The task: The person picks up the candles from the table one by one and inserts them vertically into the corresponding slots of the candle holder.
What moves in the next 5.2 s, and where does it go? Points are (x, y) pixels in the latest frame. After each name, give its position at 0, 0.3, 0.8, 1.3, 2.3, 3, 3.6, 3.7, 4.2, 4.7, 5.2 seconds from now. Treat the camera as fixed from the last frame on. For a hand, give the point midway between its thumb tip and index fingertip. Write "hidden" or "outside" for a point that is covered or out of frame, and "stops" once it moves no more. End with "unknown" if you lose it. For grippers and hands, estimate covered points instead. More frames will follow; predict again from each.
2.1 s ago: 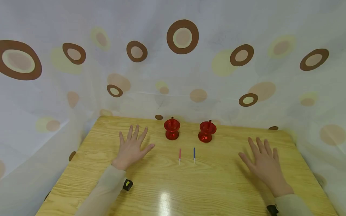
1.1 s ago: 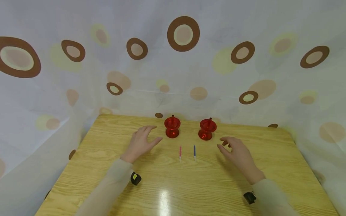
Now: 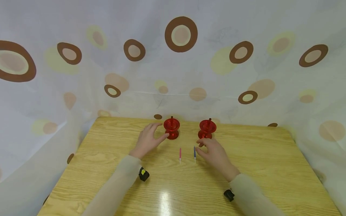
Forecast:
small pink candle: (180, 155) (180, 155) (180, 155) (181, 156) (180, 154) (182, 147) (178, 136) (178, 135) (177, 127) (176, 121) (175, 113)
left hand: (170, 128) (172, 127) (174, 125) stops
right hand: (199, 145) (195, 145) (188, 149) (184, 153) (186, 155) (186, 149) (183, 140) (183, 138) (182, 128) (179, 119) (179, 112)

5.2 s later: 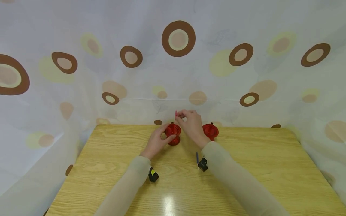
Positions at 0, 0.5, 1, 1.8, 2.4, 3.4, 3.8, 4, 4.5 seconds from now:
right hand: (180, 116) (177, 114) (177, 117) (176, 118) (176, 119) (178, 120) (184, 123) (187, 126) (200, 134)

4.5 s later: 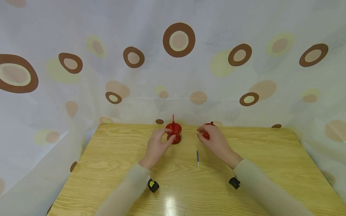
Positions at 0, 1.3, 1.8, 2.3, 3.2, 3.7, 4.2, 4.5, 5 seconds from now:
small blue candle: (198, 158) (198, 158) (198, 158) (198, 158) (196, 155) (196, 155) (197, 154) (199, 152) (205, 140)
left hand: (177, 133) (190, 150) (197, 154) (199, 156) (201, 155) (197, 154) (199, 153) (201, 151) (208, 139)
right hand: (200, 132) (222, 145) (223, 140) (223, 133) (217, 129) (216, 129) stops

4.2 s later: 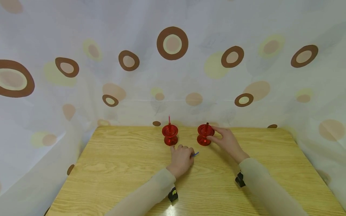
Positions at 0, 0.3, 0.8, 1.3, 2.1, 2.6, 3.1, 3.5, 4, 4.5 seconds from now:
small blue candle: (194, 155) (195, 153) (202, 140) (205, 129) (208, 117) stops
left hand: (196, 154) (197, 152) (204, 140) (209, 126) (212, 115) (212, 116) (212, 118) stops

